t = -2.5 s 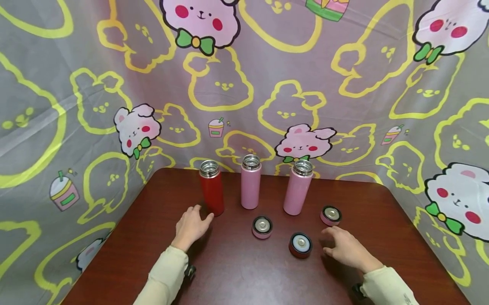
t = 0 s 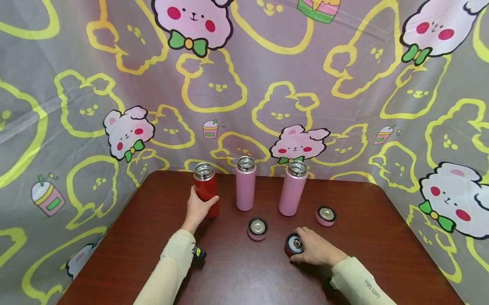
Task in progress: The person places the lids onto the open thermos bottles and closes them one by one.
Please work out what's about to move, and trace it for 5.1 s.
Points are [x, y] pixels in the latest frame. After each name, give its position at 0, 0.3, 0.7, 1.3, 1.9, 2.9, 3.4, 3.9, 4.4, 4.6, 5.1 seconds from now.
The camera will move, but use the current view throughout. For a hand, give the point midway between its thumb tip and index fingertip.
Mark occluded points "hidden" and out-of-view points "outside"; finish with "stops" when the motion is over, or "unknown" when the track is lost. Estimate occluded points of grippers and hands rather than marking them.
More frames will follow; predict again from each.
red thermos bottle: [207, 191] [208, 194] [210, 199] [212, 204] [219, 212] [234, 227] [246, 233] [256, 236] [264, 239] [265, 239] [269, 240]
red thermos lid: [294, 246] [294, 245] [294, 245] [297, 242] [299, 239] [301, 234] [300, 229] [302, 224] [303, 220] [304, 219] [307, 216]
left hand: [208, 191] [210, 194] [211, 199] [214, 203] [222, 210] [238, 224] [250, 230] [261, 234] [269, 236] [271, 236] [275, 238]
right hand: [291, 248] [292, 248] [293, 247] [295, 245] [298, 240] [298, 235] [296, 230] [299, 225] [299, 222] [301, 220] [305, 217]

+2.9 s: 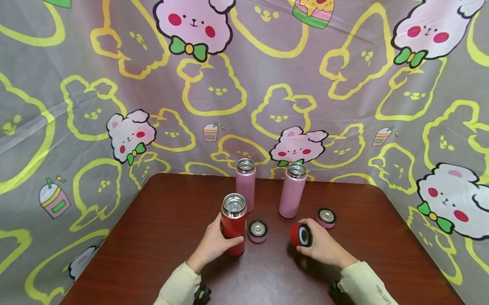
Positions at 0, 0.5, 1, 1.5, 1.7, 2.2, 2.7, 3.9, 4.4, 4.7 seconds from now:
red thermos bottle: [234, 228] [245, 234] [256, 237] [264, 239] [265, 240] [268, 240] [272, 240] stops
red thermos lid: [301, 236] [300, 230] [301, 225] [302, 221] [304, 220] [306, 217] [307, 212] [308, 209] stops
left hand: [238, 225] [250, 231] [261, 235] [269, 236] [271, 237] [274, 239] [277, 239] [272, 235] stops
right hand: [297, 236] [295, 231] [298, 225] [299, 223] [301, 221] [304, 218] [305, 211] [306, 207] stops

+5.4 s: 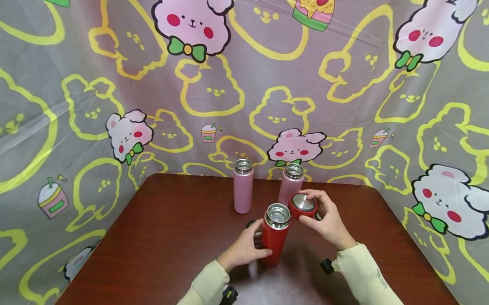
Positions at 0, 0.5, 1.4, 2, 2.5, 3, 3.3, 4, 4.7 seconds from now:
red thermos lid: [303, 206] [305, 204] [291, 205] [284, 204] [282, 207] [280, 211] stops
right hand: [304, 207] [305, 202] [292, 202] [284, 201] [281, 202] [279, 206] [279, 208] [280, 208] [282, 202]

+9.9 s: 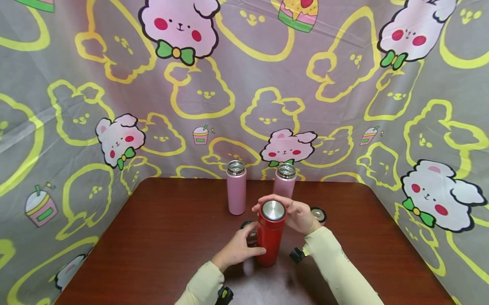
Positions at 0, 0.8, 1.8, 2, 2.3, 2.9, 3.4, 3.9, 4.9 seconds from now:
right hand: [270, 207] [275, 208] [275, 209] [276, 210] [277, 212] [274, 205] [273, 208] [276, 209] [278, 213]

